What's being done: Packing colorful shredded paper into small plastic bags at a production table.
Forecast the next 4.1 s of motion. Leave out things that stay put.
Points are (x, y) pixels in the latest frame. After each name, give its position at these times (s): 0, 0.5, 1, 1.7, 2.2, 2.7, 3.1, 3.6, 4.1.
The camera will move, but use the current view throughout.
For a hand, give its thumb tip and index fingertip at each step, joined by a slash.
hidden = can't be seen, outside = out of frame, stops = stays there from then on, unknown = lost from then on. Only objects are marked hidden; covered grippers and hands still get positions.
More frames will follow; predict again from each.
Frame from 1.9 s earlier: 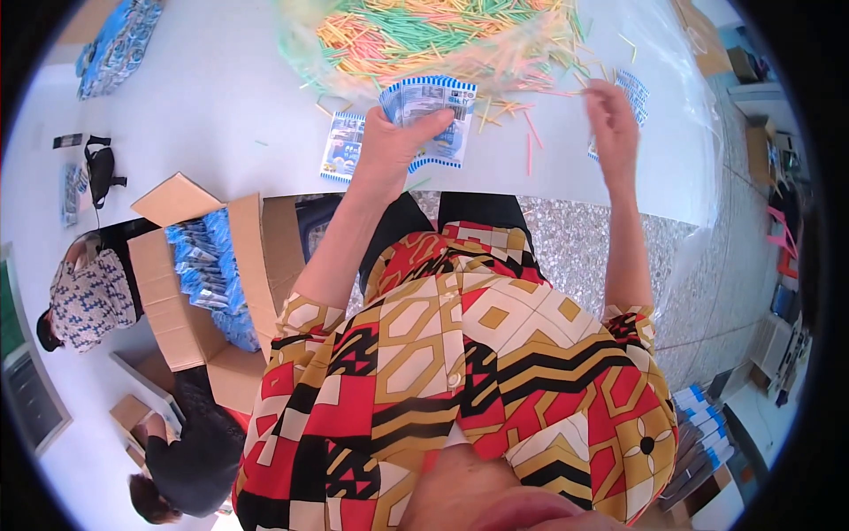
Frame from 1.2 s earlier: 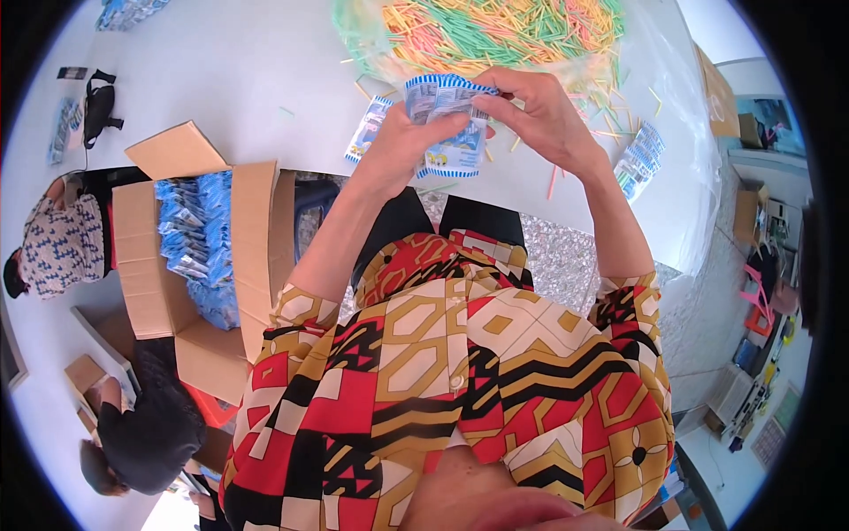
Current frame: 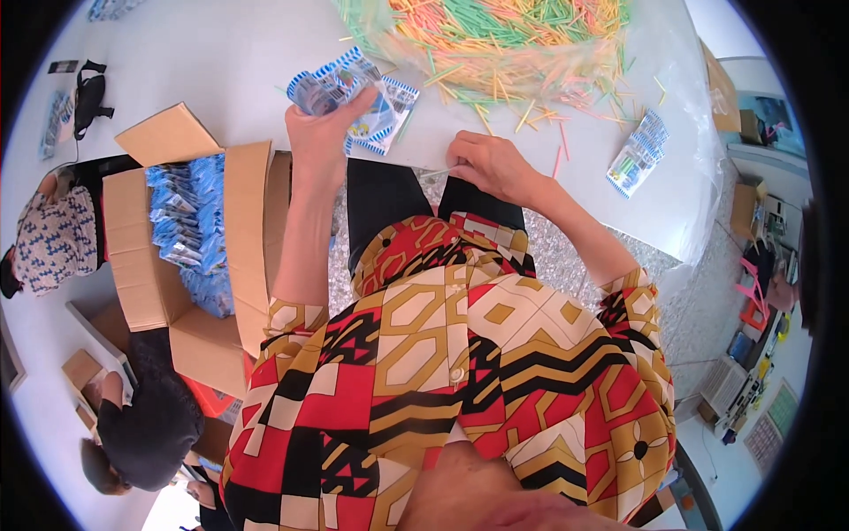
stack of blue-and-white plastic bags: (324, 90) (377, 86) (384, 86) (409, 101) (435, 101) (407, 102) (417, 108) (394, 90) (374, 100)
small blue-and-white plastic bag: (362, 101) (417, 93) (427, 105) (445, 138) (467, 137) (452, 134) (460, 132) (441, 94) (419, 99)
left hand: (372, 93)/(354, 79) (418, 95)/(404, 80) (431, 107)/(427, 84) (441, 125)/(441, 108) (470, 132)/(469, 107) (452, 127)/(447, 106) (465, 131)/(460, 108) (442, 100)/(435, 81) (420, 106)/(413, 85)
right hand: (459, 164)/(462, 158) (505, 29)/(504, 19) (464, 102)/(446, 77) (483, 136)/(467, 123) (497, 132)/(489, 117) (487, 133)/(476, 122) (498, 122)/(486, 109) (508, 4)/outside (476, 17)/(481, 9)

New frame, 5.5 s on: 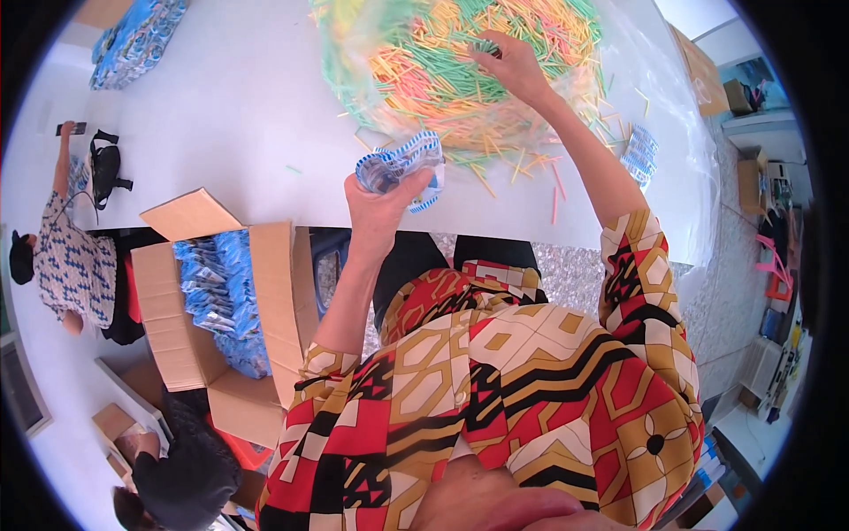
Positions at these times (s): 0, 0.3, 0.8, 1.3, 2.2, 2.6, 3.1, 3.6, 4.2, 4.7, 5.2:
stack of blue-and-white plastic bags: (382, 174) (394, 164) (415, 157) (418, 148) (434, 109) (434, 112) (435, 115) (429, 118) (431, 122) (430, 132) (442, 151)
small blue-and-white plastic bag: (422, 169) (442, 163) (465, 158) (455, 158) (483, 111) (484, 117) (480, 131) (473, 132) (485, 140) (519, 137) (586, 170)
bunch of green sticks: (484, 48) (506, 52) (517, 106) (475, 129) (489, 93) (500, 100) (480, 126) (473, 133) (487, 141) (524, 147) (589, 180)
left hand: (426, 175)/(416, 156) (436, 167)/(429, 154) (452, 160)/(445, 152) (452, 151)/(448, 140) (473, 118)/(467, 109) (474, 119)/(467, 111) (474, 124)/(468, 115) (468, 126)/(462, 118) (473, 141)/(467, 120) (475, 148)/(469, 130) (453, 138)/(459, 134)
right hand: (467, 57)/(472, 45) (490, 61)/(491, 53) (496, 104)/(490, 95) (468, 131)/(463, 113) (505, 53)/(484, 43) (501, 55)/(479, 36) (476, 87)/(466, 69) (498, 64)/(505, 57) (500, 113)/(485, 100) (529, 111)/(520, 106) (591, 156)/(590, 150)

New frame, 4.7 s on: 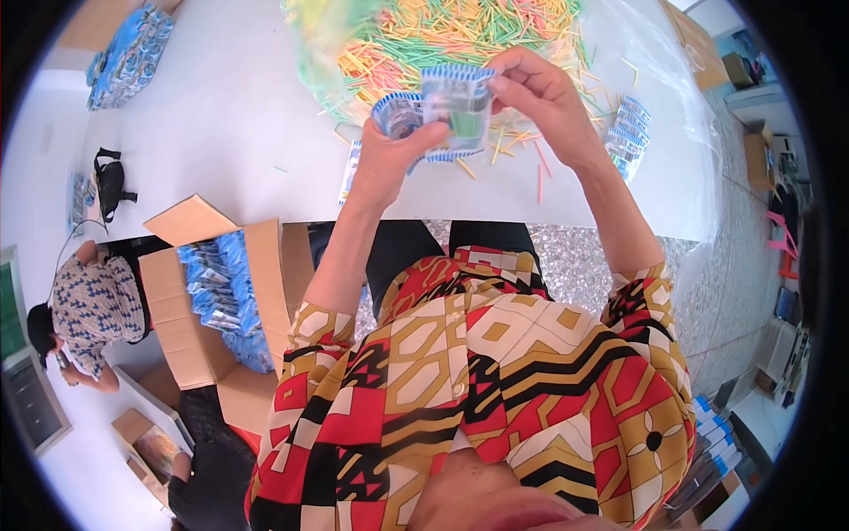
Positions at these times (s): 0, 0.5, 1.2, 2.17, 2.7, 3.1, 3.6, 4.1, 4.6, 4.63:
stack of blue-and-white plastic bags: (399, 119) (415, 137) (432, 140) (397, 146) (394, 161) (383, 171) (365, 164) (368, 163) stops
small blue-and-white plastic bag: (456, 112) (566, 143) (608, 165) (591, 176) stops
small blue-and-white plastic bag: hidden hidden hidden (440, 161) (430, 173) (420, 184) (408, 160) (410, 160) stops
bunch of green sticks: (462, 121) (572, 153) (610, 169) (598, 167) (598, 167) (598, 167) hidden hidden hidden hidden
left hand: (446, 130)/(440, 113) (424, 123)/(431, 119) (457, 139)/(451, 123) (435, 162)/(430, 137) (433, 170)/(425, 157) (418, 175)/(413, 166) (401, 168)/(394, 152) (404, 165)/(398, 150) stops
right hand: (495, 86)/(486, 81) (580, 129)/(578, 123) (623, 145)/(629, 132) (445, 134)/(433, 117) (443, 161)/(433, 145) (418, 160)/(418, 155) (466, 48)/(466, 38) (464, 48)/(459, 31) (473, 38)/(488, 42) (476, 39)/(488, 42)

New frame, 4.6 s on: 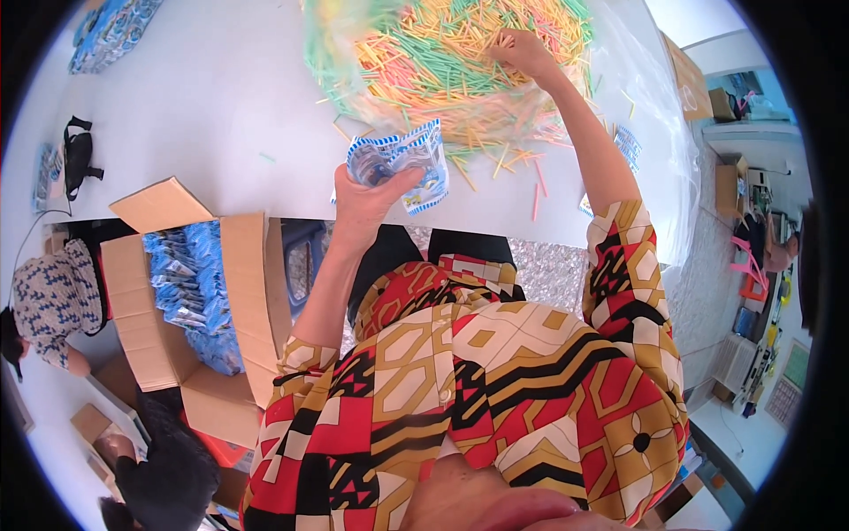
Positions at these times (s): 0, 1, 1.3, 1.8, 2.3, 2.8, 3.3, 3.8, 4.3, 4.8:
stack of blue-and-white plastic bags: (377, 161) (396, 146) (399, 139) (411, 139) (414, 139) (413, 134) (415, 133) (417, 117) (417, 119) (416, 129)
small blue-and-white plastic bag: (422, 166) (442, 153) (443, 146) (455, 141) (456, 137) (456, 144) (458, 144) (460, 128) (454, 130) (469, 142)
bunch of yellow and pink sticks: (501, 45) (537, 45) (530, 86) (486, 105) (493, 94) (486, 102) (465, 118) (459, 113) (463, 124) (467, 137)
left hand: (417, 171)/(409, 153) (433, 157)/(426, 145) (435, 148)/(425, 142) (438, 144)/(428, 138) (441, 146)/(430, 135) (446, 144)/(435, 139) (451, 142)/(441, 132) (453, 126)/(447, 108) (449, 128)/(443, 112) (460, 146)/(454, 124)
right hand: (485, 51)/(496, 56) (513, 44)/(520, 49) (499, 90)/(499, 88) (465, 118)/(464, 110) (471, 108)/(478, 103) (461, 118)/(463, 111) (466, 92)/(461, 96) (470, 73)/(452, 62) (466, 86)/(455, 77) (500, 112)/(486, 94)

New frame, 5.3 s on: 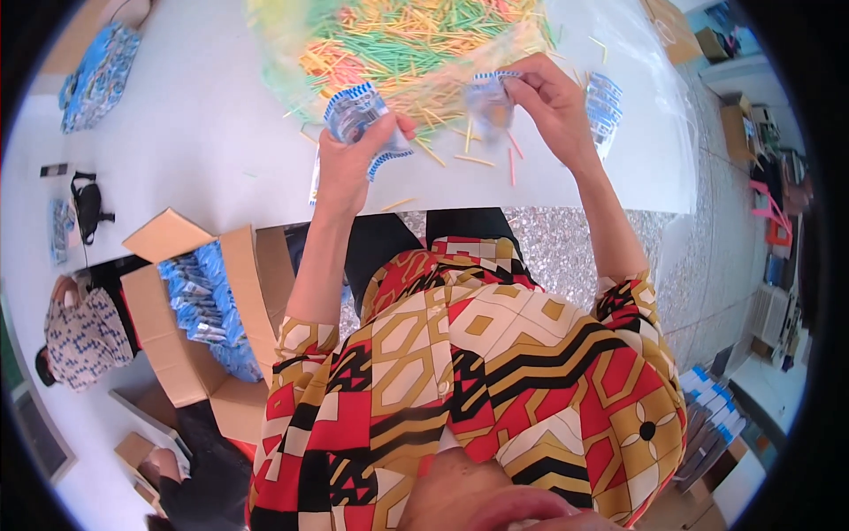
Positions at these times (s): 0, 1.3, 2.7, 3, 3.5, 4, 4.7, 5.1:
stack of blue-and-white plastic bags: (363, 126) (408, 134) (281, 143) (265, 151) (274, 159) (303, 158) (326, 157) (332, 162)
small blue-and-white plastic bag: (490, 104) (577, 144) stops
small blue-and-white plastic bag: hidden hidden (335, 130) (319, 131) (322, 141) (348, 143) (360, 159) (367, 170)
bunch of yellow and pink sticks: (492, 113) hidden hidden (569, 156) stops
left hand: (392, 122)/(393, 119) (435, 140)/(433, 134) (331, 137)/(316, 118) (312, 140)/(291, 121) (321, 147)/(302, 129) (347, 149)/(335, 135) (366, 161)/(352, 152) (376, 159)/(362, 160)
right hand: (524, 84)/(517, 72) (535, 128)/(539, 103) (393, 108)/(391, 99) (401, 208)/(396, 196) (434, 157)/(436, 150) (379, 45)/(378, 35) (371, 151)/(356, 142) (373, 149)/(357, 145)

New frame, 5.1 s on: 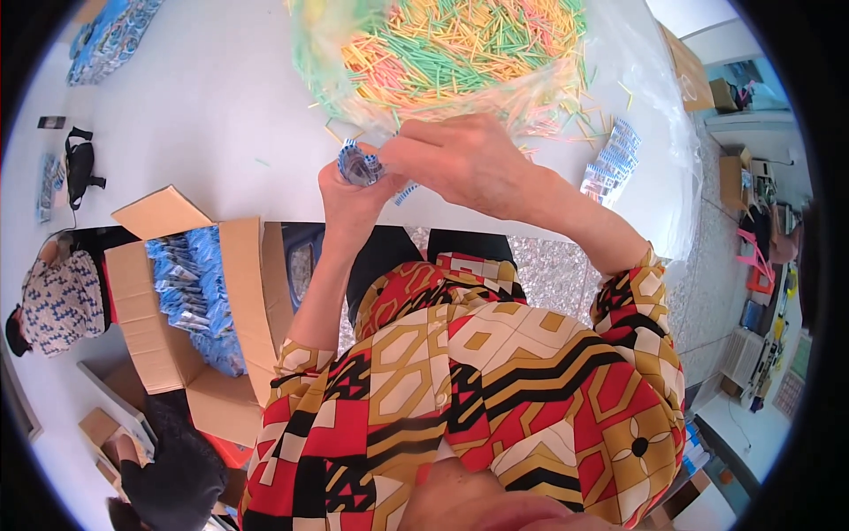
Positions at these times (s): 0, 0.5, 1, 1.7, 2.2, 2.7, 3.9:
stack of blue-and-white plastic bags: (359, 165) (348, 172) (352, 173) (359, 171) (378, 147) (391, 138) (399, 110)
small blue-and-white plastic bag: (398, 179) (392, 169) (394, 171) (401, 172) (421, 149) (434, 148) (446, 120)
bunch of green sticks: hidden hidden hidden (472, 47) (483, 48) (468, 91) (447, 106)
left hand: (406, 169)/(391, 167) (394, 175)/(377, 156) (399, 177)/(381, 157) (402, 176)/(389, 165) (418, 153)/(403, 154) (436, 146)/(425, 133) (447, 127)/(437, 109)
right hand: (411, 160)/(398, 154) (431, 53)/(427, 47) (414, 59)/(412, 51) (454, 56)/(458, 50) (464, 55)/(457, 52) (459, 108)/(451, 94) (474, 90)/(458, 79)

